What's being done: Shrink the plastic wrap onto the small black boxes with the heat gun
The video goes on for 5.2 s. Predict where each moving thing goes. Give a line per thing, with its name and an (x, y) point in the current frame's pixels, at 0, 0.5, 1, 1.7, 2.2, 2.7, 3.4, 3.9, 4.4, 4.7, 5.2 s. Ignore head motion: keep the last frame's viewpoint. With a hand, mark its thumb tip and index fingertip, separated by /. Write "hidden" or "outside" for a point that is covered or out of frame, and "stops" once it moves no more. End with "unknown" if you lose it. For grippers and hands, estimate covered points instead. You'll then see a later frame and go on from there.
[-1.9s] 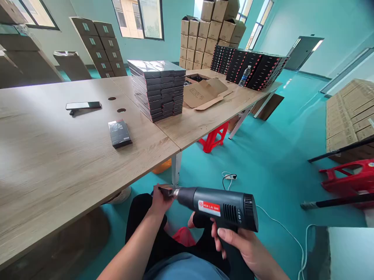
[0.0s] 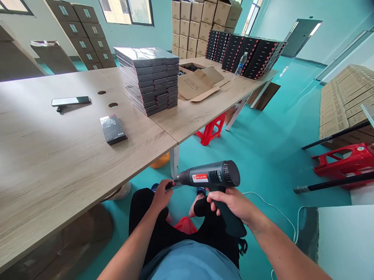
black heat gun: (213, 178) (209, 179) (216, 180) (203, 211) (201, 202) (203, 207) (201, 214) (229, 180) (223, 193) (216, 193) (232, 193)
small black plastic-wrapped box: (171, 185) (166, 184) (171, 183) (168, 193) (166, 193) (166, 193) (165, 194) (173, 196) (163, 190) (166, 189) (163, 190)
left hand: (171, 191)/(172, 182) (168, 189)/(167, 181) (168, 189)/(169, 181) (165, 181)/(169, 181) (159, 175)/(167, 182) (166, 176)/(164, 179) (163, 174)/(159, 178) (169, 178)/(179, 183) (153, 184)/(160, 182) (155, 185)/(163, 181) (157, 187)/(158, 183)
right hand: (210, 195)/(209, 202) (211, 193)/(210, 200) (213, 193)/(210, 197) (209, 232)/(210, 234) (203, 228)/(206, 233) (204, 229)/(205, 231) (206, 236)/(209, 239) (223, 190)/(219, 192) (217, 215)/(213, 215) (206, 216)/(205, 220) (230, 207)/(223, 206)

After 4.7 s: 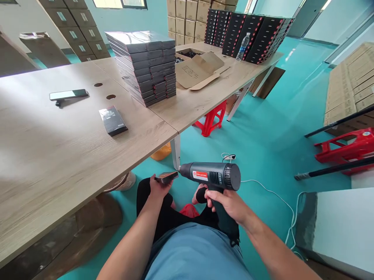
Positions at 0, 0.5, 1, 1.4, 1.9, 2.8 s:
black heat gun: (214, 177) (229, 177) (223, 180) (222, 176) (227, 177) (209, 168)
small black plastic-wrapped box: (167, 178) (164, 179) (164, 177) (164, 177) (169, 176) (169, 170)
left hand: (156, 174)/(164, 170) (158, 176)/(159, 172) (159, 175)/(160, 171) (161, 176)/(160, 172) (161, 174)/(161, 171) (171, 177)/(171, 170)
right hand: (204, 197)/(203, 201) (227, 189)/(221, 189) (221, 193)/(215, 192) (221, 186)/(215, 186) (223, 193)/(218, 193) (207, 182)/(204, 185)

